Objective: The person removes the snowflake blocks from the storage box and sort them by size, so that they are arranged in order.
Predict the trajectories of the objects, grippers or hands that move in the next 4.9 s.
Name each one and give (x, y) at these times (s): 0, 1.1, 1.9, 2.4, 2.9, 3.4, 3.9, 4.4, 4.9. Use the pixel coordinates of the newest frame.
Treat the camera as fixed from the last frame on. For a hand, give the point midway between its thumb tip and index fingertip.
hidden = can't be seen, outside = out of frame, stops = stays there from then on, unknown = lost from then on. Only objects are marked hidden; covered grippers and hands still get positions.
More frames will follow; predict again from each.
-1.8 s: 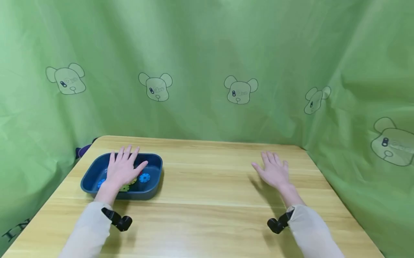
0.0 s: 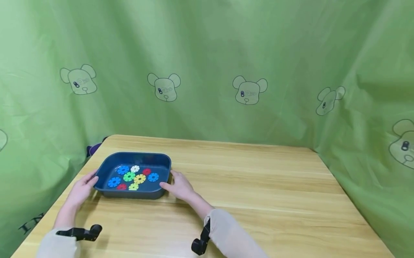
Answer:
dark blue storage box: (133, 175) (155, 177) (167, 178) (174, 179) stops
green snowflake block: (129, 176) (129, 176) (129, 176) (129, 176) (129, 176) (129, 176) (129, 176) (129, 176) (165, 176)
left hand: (109, 171) (134, 172) (147, 173) (154, 173) (155, 173) unknown
right hand: (177, 175) (199, 175) (212, 177) (218, 178) (225, 165) (201, 152) (180, 162) (178, 174) (177, 177)

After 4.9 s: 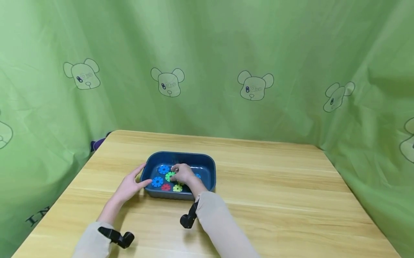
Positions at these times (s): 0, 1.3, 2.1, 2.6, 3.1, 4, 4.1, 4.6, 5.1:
green snowflake block: (171, 176) (174, 174) (206, 160) (229, 169) (232, 175) stops
right hand: (181, 174) (186, 167) (217, 155) (240, 165) (242, 170) (241, 164) (239, 161) (220, 150) (195, 160)

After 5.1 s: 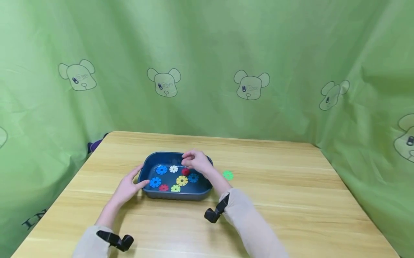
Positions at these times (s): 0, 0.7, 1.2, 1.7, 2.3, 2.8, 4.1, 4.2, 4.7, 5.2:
large yellow snowflake block: (182, 181) (182, 181) (182, 181) (182, 182) (183, 182) (183, 182) (236, 170) (237, 172) (239, 176) (239, 178)
right hand: (193, 159) (190, 176) (191, 180) (190, 181) (192, 181) (193, 179) (248, 165) (249, 167) (252, 173) (253, 174)

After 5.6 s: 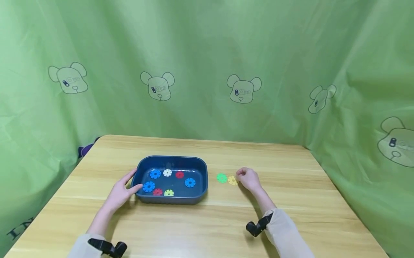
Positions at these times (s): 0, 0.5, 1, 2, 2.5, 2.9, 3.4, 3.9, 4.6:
blue snowflake block: (149, 187) (149, 187) (149, 187) (149, 187) (148, 186) (149, 187) (156, 184) (167, 176) (199, 163)
right hand: (246, 175) (228, 161) (199, 159) (162, 177) (160, 184) (162, 186) (170, 178) (181, 171) (212, 160)

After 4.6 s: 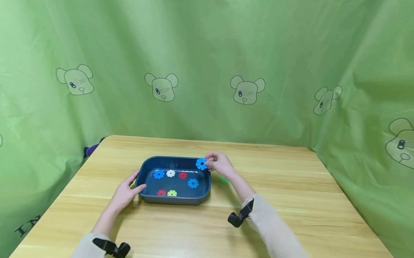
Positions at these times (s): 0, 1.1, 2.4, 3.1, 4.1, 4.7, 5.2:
blue snowflake block: (202, 163) (249, 182) stops
right hand: (215, 161) (262, 179) (249, 167) (207, 154) (170, 168) (169, 173) (170, 179)

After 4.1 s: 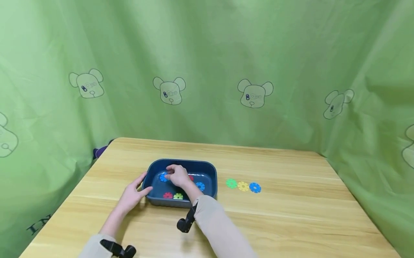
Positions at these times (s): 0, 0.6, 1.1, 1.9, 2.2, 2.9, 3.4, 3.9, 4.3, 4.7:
blue snowflake block: (164, 177) (164, 177) (166, 184) (169, 183) (174, 179) (210, 171) (243, 176) (263, 182) (268, 187) (268, 188)
right hand: (176, 171) (175, 176) (176, 181) (179, 179) (185, 175) (222, 168) (254, 173) (274, 179) (279, 184) (280, 185)

